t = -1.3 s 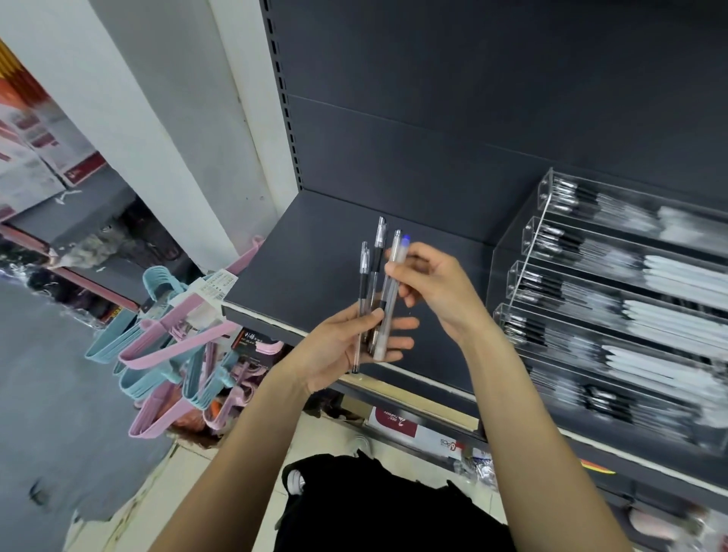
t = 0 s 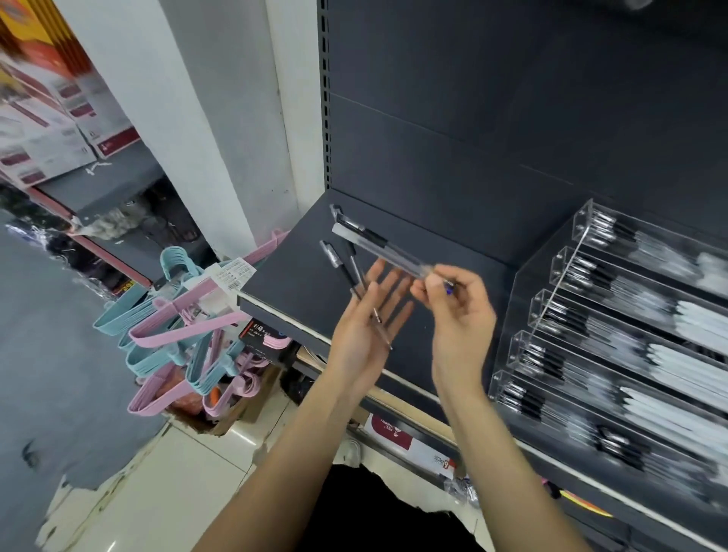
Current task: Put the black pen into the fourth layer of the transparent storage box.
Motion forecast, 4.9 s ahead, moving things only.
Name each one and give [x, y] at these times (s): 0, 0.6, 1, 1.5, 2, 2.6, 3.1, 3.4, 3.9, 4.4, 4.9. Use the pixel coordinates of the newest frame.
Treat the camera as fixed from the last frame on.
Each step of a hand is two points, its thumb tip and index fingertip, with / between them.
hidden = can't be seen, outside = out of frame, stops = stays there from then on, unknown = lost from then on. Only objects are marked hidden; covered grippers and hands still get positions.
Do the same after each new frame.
frosted pen with blue end: [392, 259] [382, 293] [463, 353] [565, 414] [674, 478] outside outside outside stops
black pen with clear cap: [384, 244] [367, 276] [455, 333] [626, 422] [667, 463] [625, 383] [657, 345] [692, 349] [722, 422] [659, 465] [648, 454]
black pen with clear barrel: [369, 294] [388, 297] [468, 360] [568, 420] [674, 484] [630, 395] [666, 361] [705, 366] [591, 404] [588, 441] [593, 442]
black pen with clear cap: [356, 295] [363, 300] [448, 348] [551, 410] [662, 476] [619, 395] [648, 363] [684, 370] [588, 421] [582, 460] [584, 462]
left hand: [378, 281]/[391, 258] [385, 300]/[406, 285] [474, 359]/[482, 355] [625, 438]/[639, 447] [688, 474]/[708, 479] [639, 388]/[648, 376] [673, 352]/[682, 332] [711, 354]/[726, 333] [606, 408]/[613, 388] [589, 440]/[601, 436] [596, 444]/[608, 436]
right hand: [428, 281]/[432, 273] [422, 272]/[431, 249] [467, 268]/[456, 267] [656, 366]/[631, 357] [686, 462]/[668, 452] outside outside outside [720, 432]/[722, 424] [676, 481]/[668, 472] [674, 488]/[677, 487]

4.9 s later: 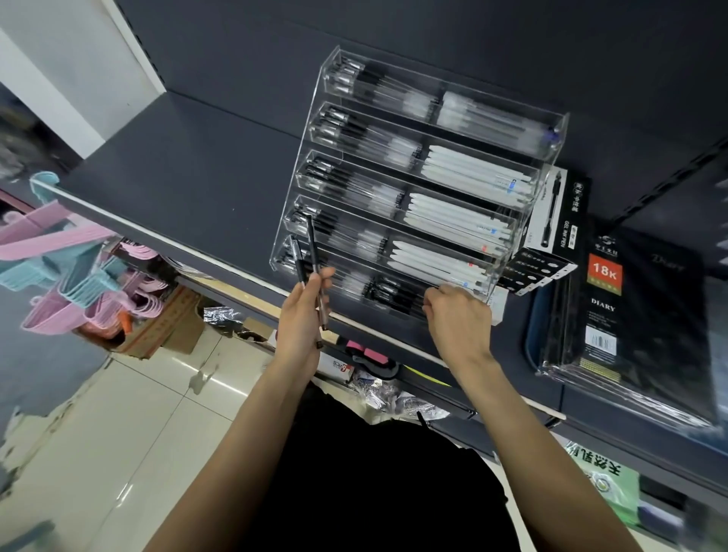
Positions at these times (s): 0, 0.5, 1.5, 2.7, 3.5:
black pen with clear barrel: [317, 273] [382, 294] [412, 299] hidden hidden
black pen with clear cap: [306, 290] [365, 310] [326, 302] [417, 303] [409, 297]
left hand: [315, 274]/[337, 270] [380, 295]/[391, 315] [323, 290]/[339, 280] [378, 291]/[382, 279] [358, 287]/[363, 270]
right hand: [437, 328]/[432, 323] [377, 282]/[378, 278] [411, 299]/[412, 301] [440, 307]/[432, 307] [427, 310]/[421, 295]

